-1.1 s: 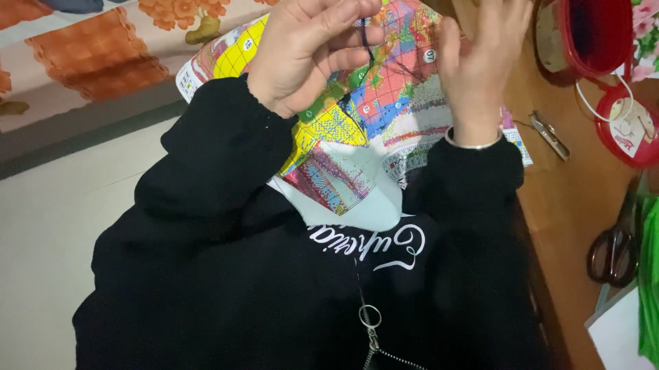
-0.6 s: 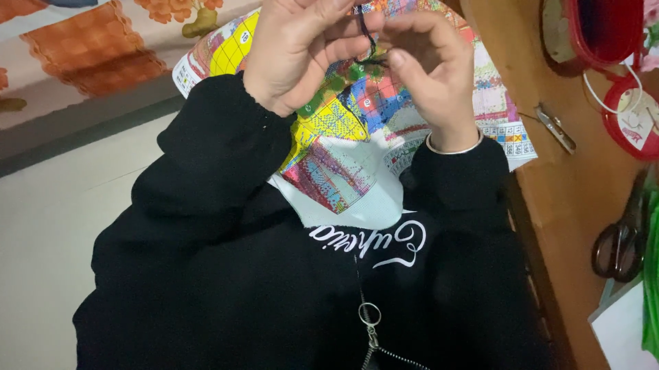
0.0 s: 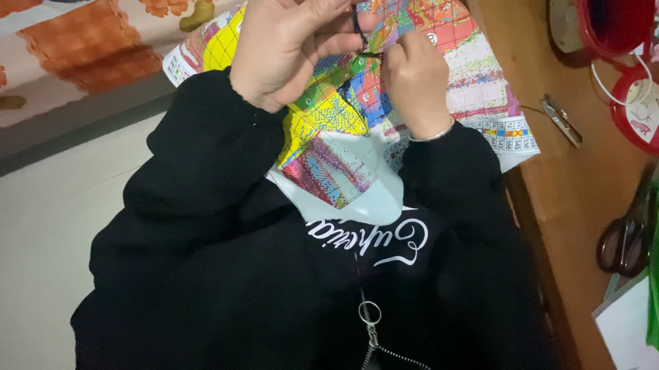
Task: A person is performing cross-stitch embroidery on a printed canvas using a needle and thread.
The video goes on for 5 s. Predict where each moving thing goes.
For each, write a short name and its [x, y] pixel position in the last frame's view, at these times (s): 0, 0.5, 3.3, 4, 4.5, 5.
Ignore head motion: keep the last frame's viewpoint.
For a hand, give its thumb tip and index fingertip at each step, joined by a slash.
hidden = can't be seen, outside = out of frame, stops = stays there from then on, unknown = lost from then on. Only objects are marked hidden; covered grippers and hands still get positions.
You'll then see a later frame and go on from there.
black embroidery thread: [366, 51] [401, 35] [380, 59] [426, 76] [518, 70] [290, 97]
left hand: [341, 8]/outside [304, 59]/[302, 51] [368, 32]/[351, 48] [425, 75]/[414, 83] unknown
right hand: [403, 63]/[398, 69] [504, 21]/[517, 22] [416, 61]/[416, 70] [432, 76]/[449, 57] [584, 136]/[569, 136] [545, 74]/[552, 54]

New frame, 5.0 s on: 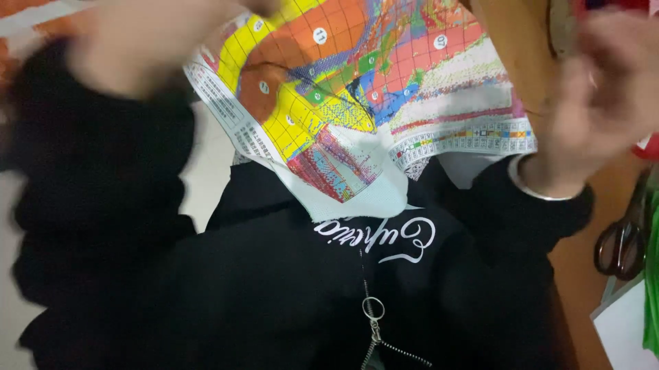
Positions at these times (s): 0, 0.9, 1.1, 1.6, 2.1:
black embroidery thread: [309, 78] [414, 59] [411, 66] [398, 72] [393, 23]
left hand: [310, 36]/[309, 10] [421, 41]/[431, 39] [396, 35]/[414, 38] [332, 114]/[335, 113] [387, 36]/[395, 25]
right hand: [552, 57]/[559, 35] [411, 89]/[401, 85] [454, 80]/[445, 79] [467, 23]/[463, 21] [397, 54]/[394, 52]

